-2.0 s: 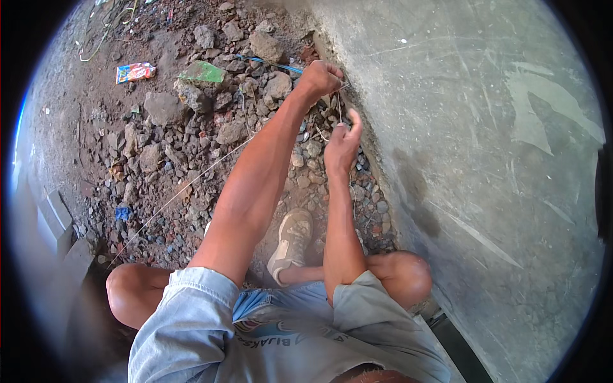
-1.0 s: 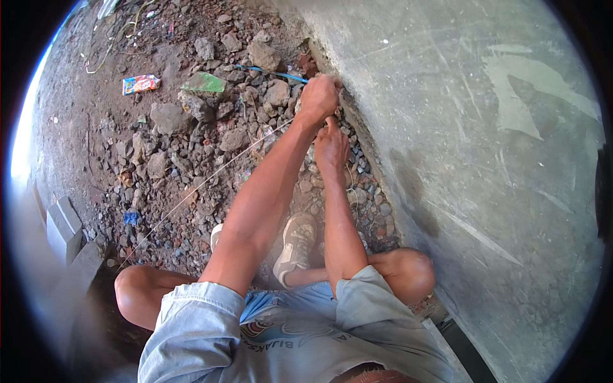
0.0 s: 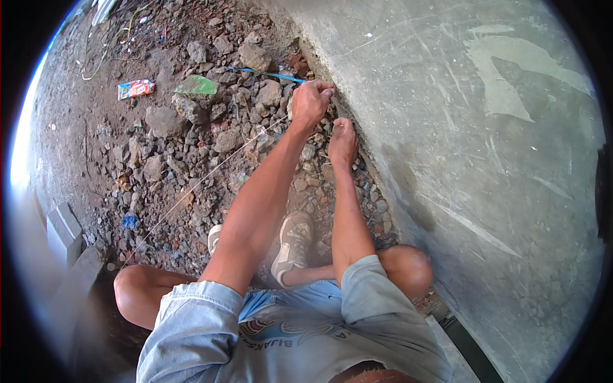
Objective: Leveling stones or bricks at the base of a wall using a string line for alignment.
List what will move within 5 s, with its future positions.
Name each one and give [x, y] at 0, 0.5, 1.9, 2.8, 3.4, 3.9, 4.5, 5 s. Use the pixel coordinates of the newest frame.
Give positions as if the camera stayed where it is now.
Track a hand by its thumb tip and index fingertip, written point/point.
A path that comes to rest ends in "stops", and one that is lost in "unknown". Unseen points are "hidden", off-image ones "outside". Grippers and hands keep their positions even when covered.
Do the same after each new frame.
thin white string line: [234, 153] [240, 147] [234, 155] [241, 156] [232, 157] [243, 155] [246, 153] [249, 148]
left hand: [332, 91]/[329, 88] [338, 89]/[334, 88] [342, 96]/[334, 95] [351, 145]/[347, 128] [339, 188]/[339, 181] [318, 221]/[322, 210] [278, 197]/[264, 175] [321, 164]/[311, 144]
right hand: [340, 126]/[340, 120] [344, 123]/[346, 120] [343, 138]/[341, 134] [349, 177]/[350, 175] [344, 111]/[351, 105] [361, 100]/[360, 101] [354, 167]/[354, 167] [339, 179]/[339, 178]

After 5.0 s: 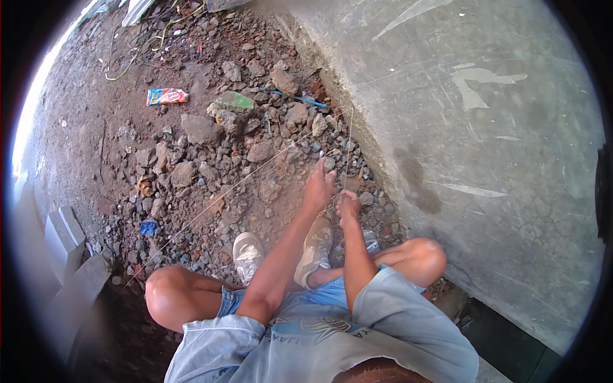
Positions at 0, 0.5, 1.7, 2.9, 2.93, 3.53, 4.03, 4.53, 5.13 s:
thin white string line: [261, 167] [267, 160] [269, 160] [235, 166] [233, 169] [233, 176] [247, 172] [248, 174] [252, 174]
left hand: [334, 172]/[323, 157] [343, 176]/[346, 169] [348, 113]/[342, 110] [326, 133]/[325, 128] [330, 135]/[330, 129] [338, 116]/[334, 116] [338, 106]/[336, 104] stops
right hand: [343, 189]/[342, 189] [355, 157]/[355, 150] [352, 127]/[350, 119] [334, 171]/[342, 161] [332, 165]/[341, 154] [349, 118]/[344, 119] [346, 109]/[341, 110] [348, 113]/[341, 111] [349, 113]/[344, 111]

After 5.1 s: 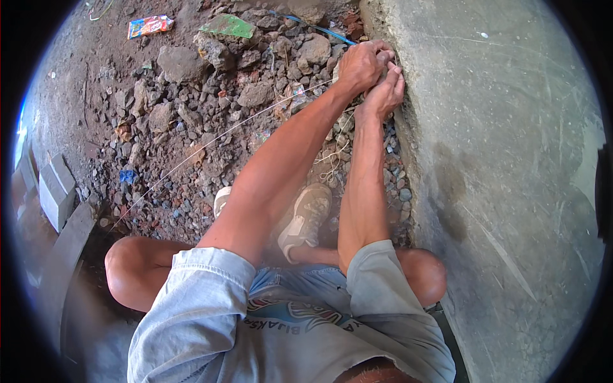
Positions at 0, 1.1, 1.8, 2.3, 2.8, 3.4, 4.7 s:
left hand: [390, 54]/[388, 52] [394, 57]/[392, 55] [394, 57]/[391, 54] [394, 58]/[391, 56] [394, 57]/[391, 53] [394, 56]/[391, 54] [347, 63]/[345, 62]

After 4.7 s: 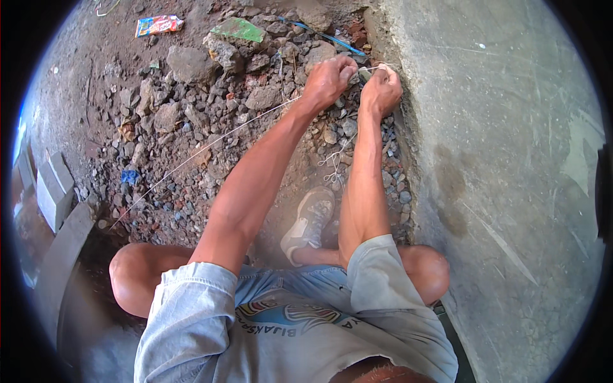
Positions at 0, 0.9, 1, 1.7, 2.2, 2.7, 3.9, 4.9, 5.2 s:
thin white string line: [249, 122] [254, 133] [253, 133] [257, 133] [258, 132] [257, 127] [267, 122] stops
left hand: [354, 70]/[352, 69] [360, 74]/[358, 74] [359, 74]/[357, 74] [360, 75]/[359, 75] [358, 75]/[357, 76] [363, 71]/[361, 72] [393, 65]/[391, 67] [397, 61]/[396, 64] [397, 62]/[396, 64]
right hand: [387, 68]/[384, 65] [402, 68]/[398, 69] [402, 70]/[397, 70] [404, 72]/[400, 74] [406, 71]/[390, 84] [404, 70]/[390, 81] [396, 70]/[390, 66] [400, 73]/[385, 64] [400, 72]/[386, 71]

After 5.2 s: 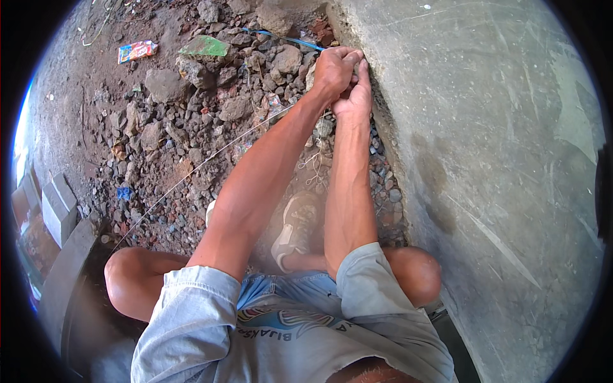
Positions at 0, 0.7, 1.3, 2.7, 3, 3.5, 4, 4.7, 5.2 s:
thin white string line: [239, 137] [239, 137] hidden [159, 182] [211, 146] [220, 145] [223, 143] stops
left hand: [360, 54]/[360, 57] [355, 51]/[356, 55] [303, 55]/[290, 50] [341, 63]/[336, 60] [346, 57]/[343, 59] [352, 58]/[356, 60] stops
right hand: [368, 65]/[353, 66] [364, 61]/[353, 68] [339, 77]/[344, 74] [360, 71]/[356, 71] [365, 69]/[360, 72] [370, 64]/[361, 68] [369, 62]/[359, 60] stops

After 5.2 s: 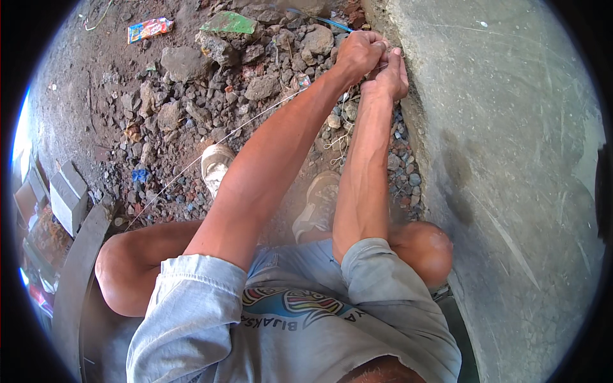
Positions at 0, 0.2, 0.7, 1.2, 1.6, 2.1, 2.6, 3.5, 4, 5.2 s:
left hand: [386, 44]/[387, 48] [383, 46]/[385, 49] [384, 47]/[384, 48] [388, 45]/[390, 48] [386, 46]/[387, 48] [384, 39]/[385, 41] [388, 44]/[387, 45] [385, 45]/[385, 44] [381, 52]/[378, 51] [343, 73]/[342, 70]
right hand: [398, 51]/[395, 50] [399, 54]/[397, 52] [397, 53]/[388, 48] [401, 51]/[391, 45] [401, 54]/[389, 43] [374, 69]/[368, 71] [393, 50]/[391, 48] [392, 58]/[387, 57] [388, 65]/[391, 55] [381, 75]/[383, 69]

